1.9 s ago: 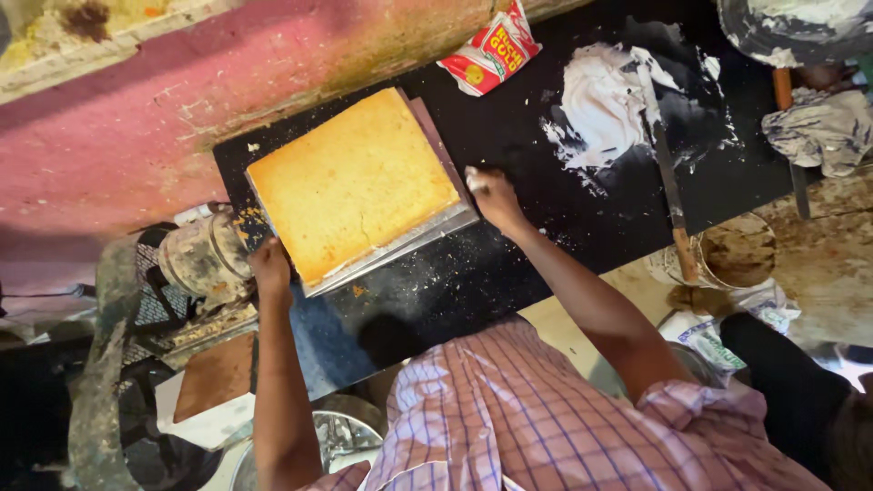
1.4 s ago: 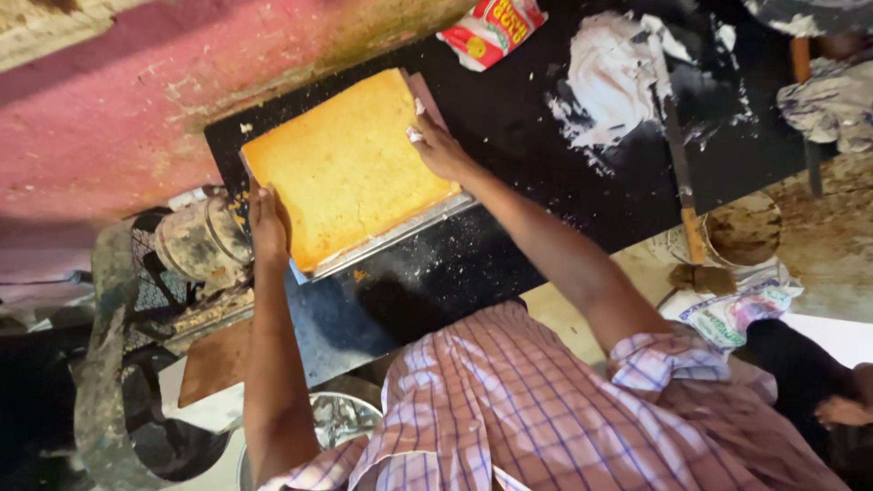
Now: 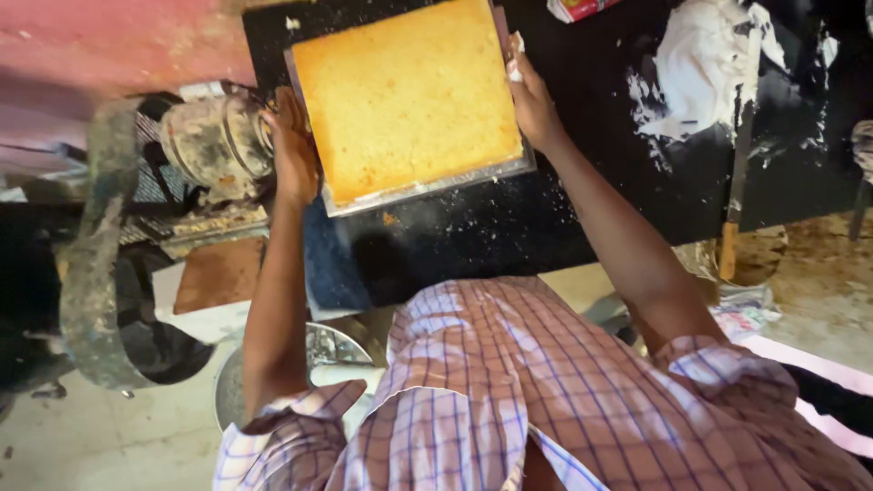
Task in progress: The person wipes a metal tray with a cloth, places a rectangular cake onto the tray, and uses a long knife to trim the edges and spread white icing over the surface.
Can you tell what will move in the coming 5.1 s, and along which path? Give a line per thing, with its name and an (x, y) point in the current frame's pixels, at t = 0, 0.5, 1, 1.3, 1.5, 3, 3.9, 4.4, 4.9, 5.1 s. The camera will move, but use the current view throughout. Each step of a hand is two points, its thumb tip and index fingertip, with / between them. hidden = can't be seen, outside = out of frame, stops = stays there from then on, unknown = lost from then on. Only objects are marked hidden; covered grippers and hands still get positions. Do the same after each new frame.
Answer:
rectangular sponge cake on metal tray: (406, 101) (404, 124) (385, 106) (396, 98) (396, 98) (399, 52) (416, 43) (418, 68) (399, 73) (397, 72)
left hand: (261, 116)/(277, 85) (298, 138)/(282, 112) (380, 175)/(357, 124) (367, 170)/(337, 121) (321, 193)/(287, 174) (436, 137)/(387, 163) (395, 153)/(350, 172) (386, 151)/(345, 161) (421, 163)/(372, 179) (405, 166)/(367, 171)
right hand: (511, 79)/(513, 45) (500, 94)/(495, 74) (452, 186)/(454, 127) (457, 167)/(452, 117) (473, 155)/(476, 112) outside unknown

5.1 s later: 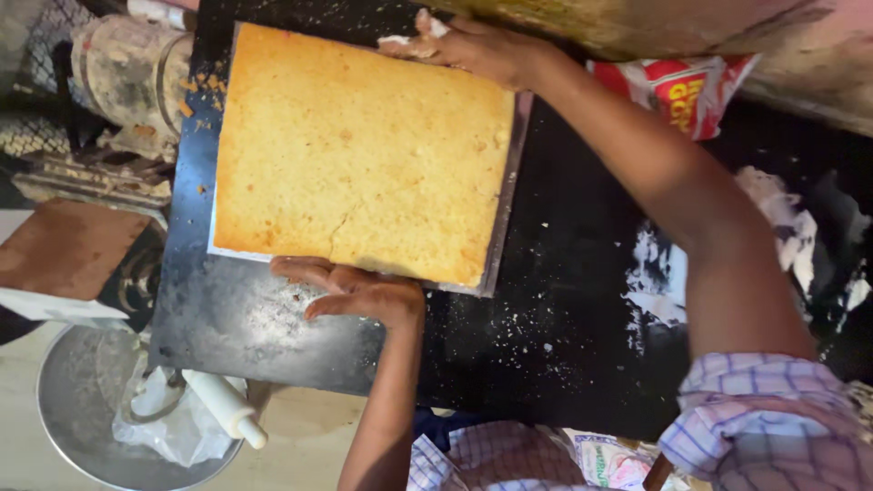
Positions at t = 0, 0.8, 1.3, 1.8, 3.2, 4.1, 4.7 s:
rectangular sponge cake on metal tray: (363, 155) (392, 158) (431, 172) (435, 189) (429, 232) stops
left hand: (318, 308)/(278, 269) (454, 225)/(398, 181) (419, 207)/(394, 150) (328, 171)/(307, 129) (442, 275)/(448, 216) outside (270, 293)/(284, 277)
right hand: (435, 59)/(418, 55) (505, 51)/(489, 53) (553, 149)/(557, 117) (550, 173)/(554, 137) (489, 277)/(522, 234) (43, 476)/outside (612, 386)/(628, 378)

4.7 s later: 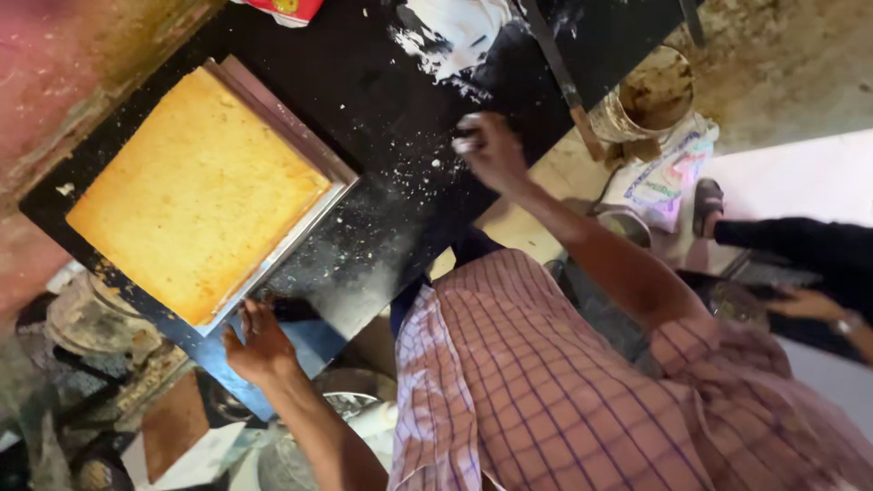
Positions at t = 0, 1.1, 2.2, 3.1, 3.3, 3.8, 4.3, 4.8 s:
rectangular sponge cake on metal tray: (199, 195) (194, 185) (287, 156) (250, 138) stops
long knife with wooden handle: (552, 57) (552, 57) (552, 57) (552, 57) (552, 57) (552, 57) (491, 7) (539, 30)
left hand: (226, 336)/(230, 321) (99, 261)/(125, 237) (208, 221)/(193, 213) (252, 160)/(208, 134) (182, 186)/(117, 183) (68, 339)/(45, 362) (185, 322)/(146, 361) (216, 302)/(177, 321)
right hand: (460, 147)/(459, 129) (325, 146)/(324, 136) (412, 121)/(404, 105) (281, 101)/(276, 47) (236, 122)/(218, 74) (128, 429)/(67, 427) (477, 47)/(490, 20) (534, 29)/(532, 12)

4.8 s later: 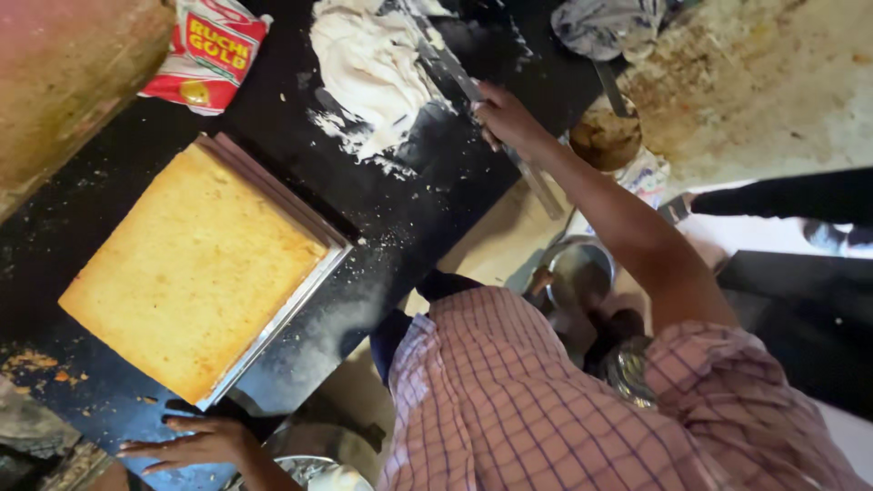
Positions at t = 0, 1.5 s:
long knife with wooden handle: (480, 104) (485, 67)
left hand: (171, 418)/(126, 446) (321, 411)/(294, 446)
right hand: (476, 107)/(472, 88) (494, 100)/(480, 89)

